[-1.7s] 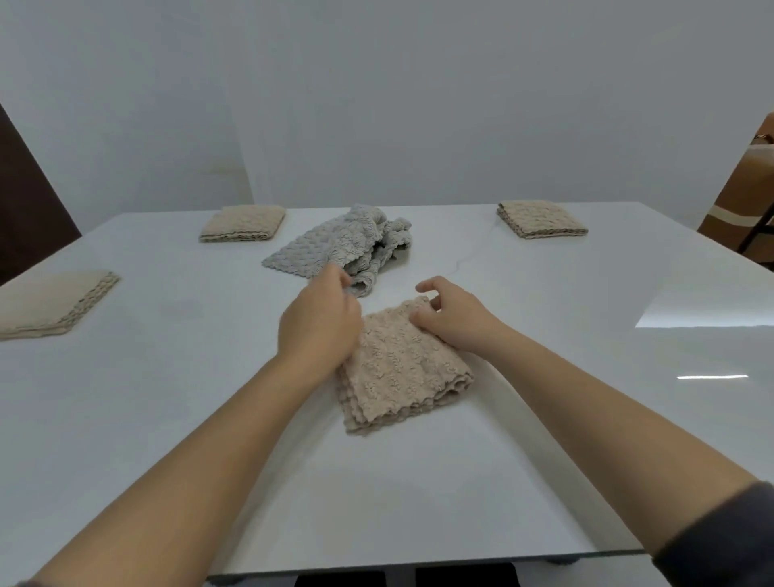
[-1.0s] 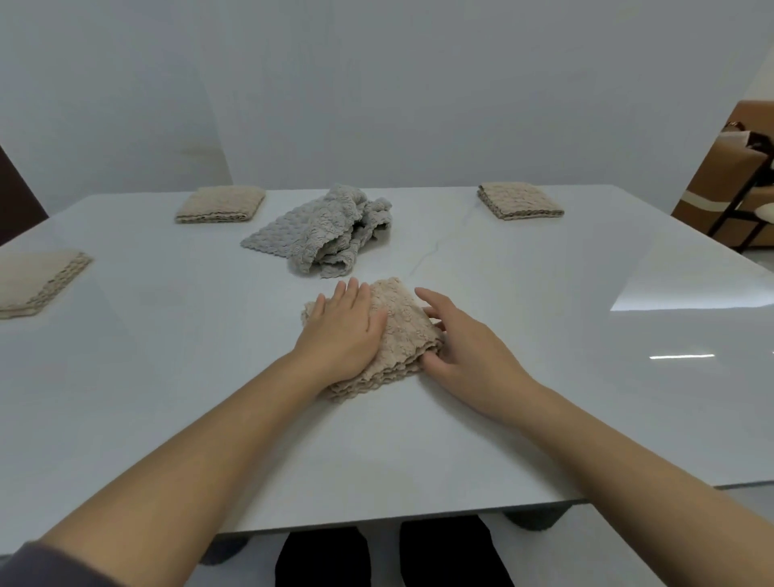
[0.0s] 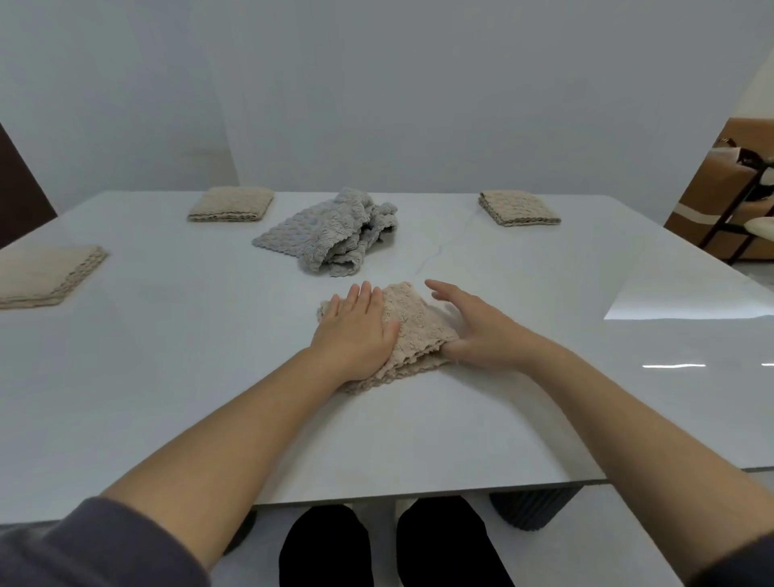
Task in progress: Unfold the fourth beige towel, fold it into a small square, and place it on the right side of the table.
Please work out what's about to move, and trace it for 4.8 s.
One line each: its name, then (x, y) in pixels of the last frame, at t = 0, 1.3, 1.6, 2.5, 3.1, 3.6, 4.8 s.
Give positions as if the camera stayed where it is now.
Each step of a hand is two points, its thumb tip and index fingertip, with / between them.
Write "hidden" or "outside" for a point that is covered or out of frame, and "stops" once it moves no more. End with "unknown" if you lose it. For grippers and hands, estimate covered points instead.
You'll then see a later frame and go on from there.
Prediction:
beige textured towel: (389, 333) (386, 338) (389, 343) (390, 345) (386, 358) (385, 357) (371, 352)
left hand: (393, 316)/(375, 283) (361, 311)/(354, 266) (383, 327)/(375, 292) (383, 332)/(374, 295) (357, 307)/(342, 272) (375, 351)/(357, 311) (359, 347)/(345, 310)
right hand: (439, 346)/(428, 283) (415, 311)/(421, 297) (398, 327)/(391, 293) (397, 331)/(394, 297) (417, 313)/(416, 295) (397, 336)/(403, 301) (377, 344)/(387, 307)

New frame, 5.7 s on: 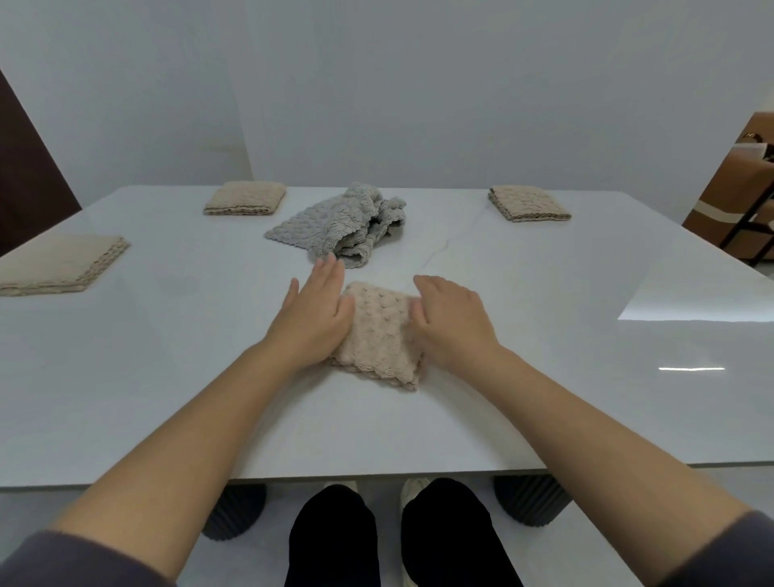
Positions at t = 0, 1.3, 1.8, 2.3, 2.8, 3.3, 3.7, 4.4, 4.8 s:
beige textured towel: (380, 332) (381, 338) (381, 338) (373, 338) (371, 338) (371, 337) (375, 336) (385, 351) (419, 272)
left hand: (347, 291)/(340, 254) (374, 324)/(377, 291) (373, 326)/(375, 294) (358, 330)/(356, 296) (353, 318)/(348, 278) (353, 306)/(346, 272) (364, 327)/(357, 295) (358, 317)/(360, 312) (386, 250)/(388, 243)
right hand: (418, 294)/(419, 281) (386, 329)/(392, 295) (386, 329)/(393, 298) (382, 332)/(384, 299) (386, 314)/(387, 280) (395, 315)/(399, 284) (383, 333)/(390, 300) (439, 296)/(445, 274) (473, 264)/(448, 289)

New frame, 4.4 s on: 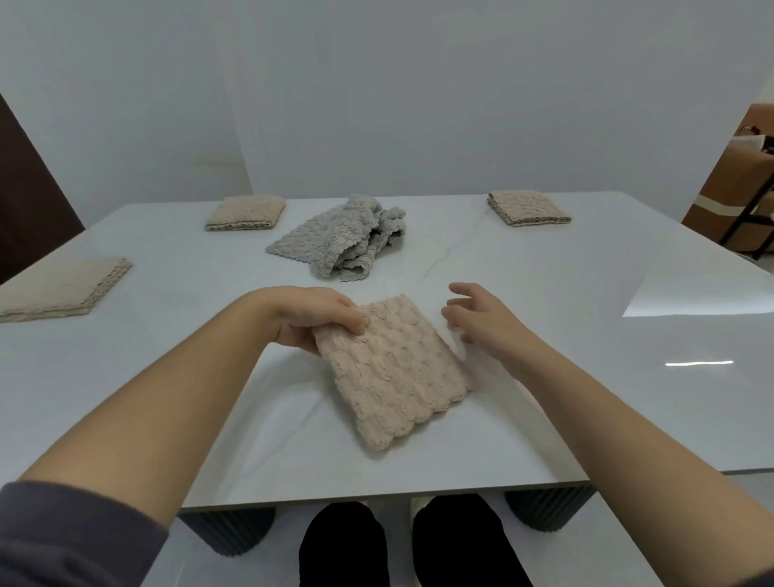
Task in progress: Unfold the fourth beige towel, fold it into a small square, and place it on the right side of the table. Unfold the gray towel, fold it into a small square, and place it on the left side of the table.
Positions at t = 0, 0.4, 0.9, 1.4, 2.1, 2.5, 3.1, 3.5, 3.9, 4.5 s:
beige textured towel: (391, 367) (414, 290) (516, 284) (634, 266) (677, 274) (692, 273) (695, 264) stops
gray textured towel: (354, 237) (354, 237) (354, 237) (354, 237) (354, 237) (354, 237) (354, 237) (355, 239) (352, 214) (366, 258)
left hand: (362, 332)/(364, 327) (388, 264)/(389, 258) (509, 272)/(486, 245) (630, 252)/(633, 240) (685, 266)/(673, 250) (644, 268)/(631, 240) (385, 257)/(385, 234) (344, 225)/(344, 215) (339, 152)/(352, 146) (325, 134)/(333, 136)
right hand: (443, 307)/(448, 285) (476, 275)/(451, 301) (564, 266)/(563, 267) (699, 246)/(720, 238) (708, 257)/(713, 258) (679, 240)/(686, 232) (424, 243)/(424, 226) (375, 228)/(374, 197) (374, 183)/(369, 173) (425, 139)/(421, 164)

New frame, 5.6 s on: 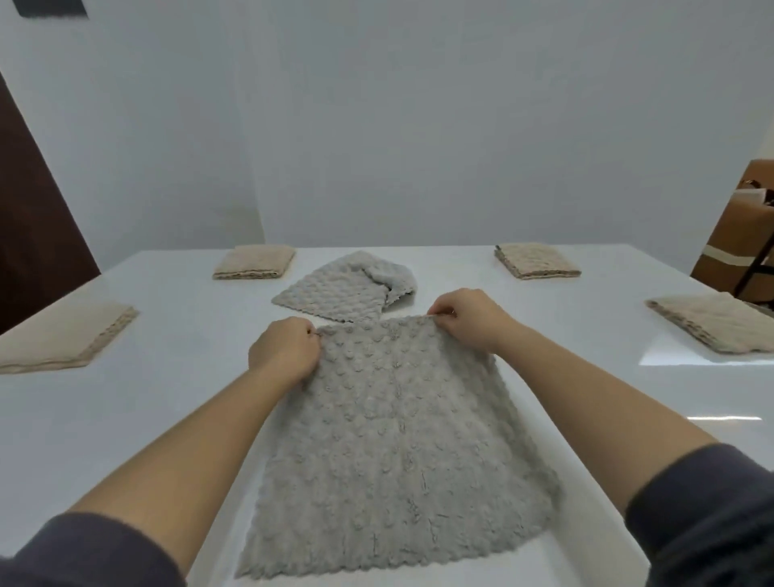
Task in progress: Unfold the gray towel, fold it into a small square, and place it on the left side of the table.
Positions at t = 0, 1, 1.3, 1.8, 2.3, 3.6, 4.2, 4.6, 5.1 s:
gray textured towel: (397, 430) (395, 421) (398, 419) (401, 424) (392, 424) (388, 418) (384, 386) (386, 397) (388, 400)
left hand: (305, 331)/(307, 352) (366, 366)/(350, 336) (362, 367)/(356, 334) (384, 385)/(375, 351) (320, 385)/(322, 369) (267, 441)/(272, 463) (293, 347)/(293, 359) (303, 355)/(304, 351) (303, 358)/(306, 349)
right hand: (440, 315)/(430, 317) (419, 371)/(419, 347) (439, 375)/(445, 342) (416, 383)/(424, 351) (458, 374)/(449, 368) (518, 435)/(506, 441) (478, 336)/(476, 343) (463, 354)/(466, 354) (476, 359)/(476, 357)

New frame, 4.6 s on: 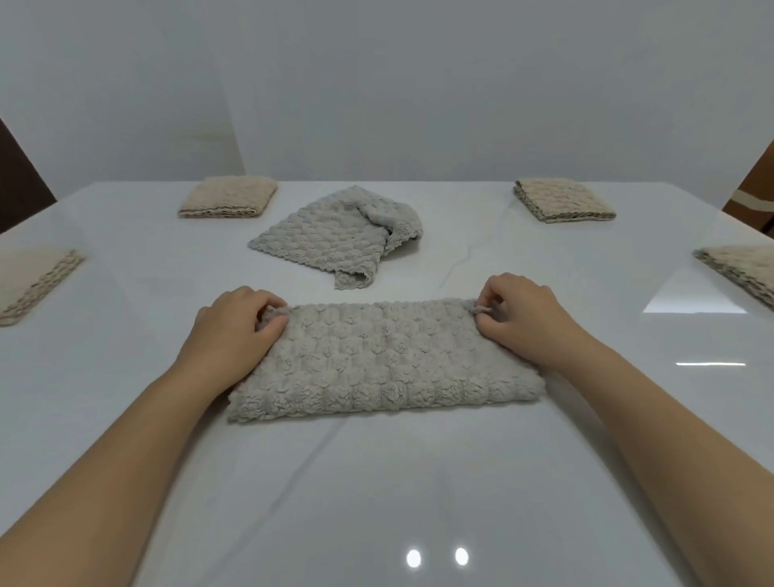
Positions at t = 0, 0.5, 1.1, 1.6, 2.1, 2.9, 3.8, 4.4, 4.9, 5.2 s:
gray textured towel: (385, 358) (386, 362) (390, 351) (393, 352) (391, 339) (403, 375) (397, 381) stops
left hand: (284, 314)/(285, 308) (283, 319)/(286, 308) (281, 307)/(279, 312) (296, 317)/(293, 307) (269, 291)/(271, 297) (281, 326)/(271, 307) (325, 367)/(306, 321) (329, 369)/(304, 323) (272, 384)/(245, 399) (307, 374)/(279, 384)
right hand: (479, 315)/(483, 315) (495, 320)/(497, 319) (498, 287)/(497, 296) (495, 288)/(496, 292) (503, 279)/(503, 284) (519, 317)/(521, 306) (466, 349)/(484, 305) (450, 362)/(460, 318) (376, 370)/(388, 319) (376, 373)/(388, 324)

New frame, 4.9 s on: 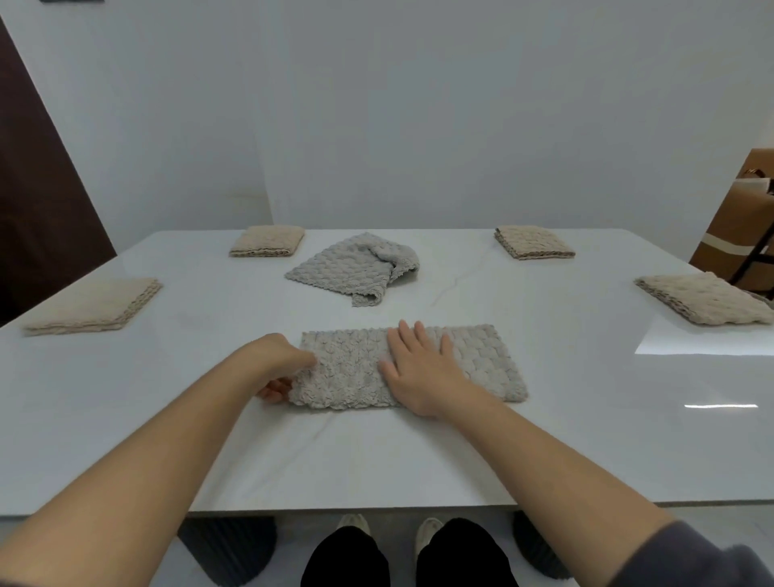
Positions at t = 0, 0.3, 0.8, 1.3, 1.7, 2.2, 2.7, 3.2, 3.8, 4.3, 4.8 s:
gray textured towel: (397, 366) (398, 365) (395, 358) (443, 353) (449, 359) (434, 365) (414, 372) (387, 364) stops
left hand: (312, 363)/(294, 371) (335, 358)/(316, 365) (352, 294)/(349, 296) (407, 316)/(419, 312) (437, 355)/(428, 323) (402, 337)/(403, 321) (394, 368)/(374, 368) (365, 369)/(349, 376) (369, 319)/(362, 299) (387, 344)/(373, 316) (389, 345)/(376, 318)
right hand: (384, 355)/(392, 323) (384, 358)/(392, 327) (390, 312)/(390, 310) (464, 322)/(479, 326) (472, 332)/(481, 321) (444, 339)/(456, 304) (423, 336)/(424, 344) (387, 326)/(387, 330) (412, 302)/(406, 290) (428, 355)/(428, 364) (411, 365)/(410, 371)

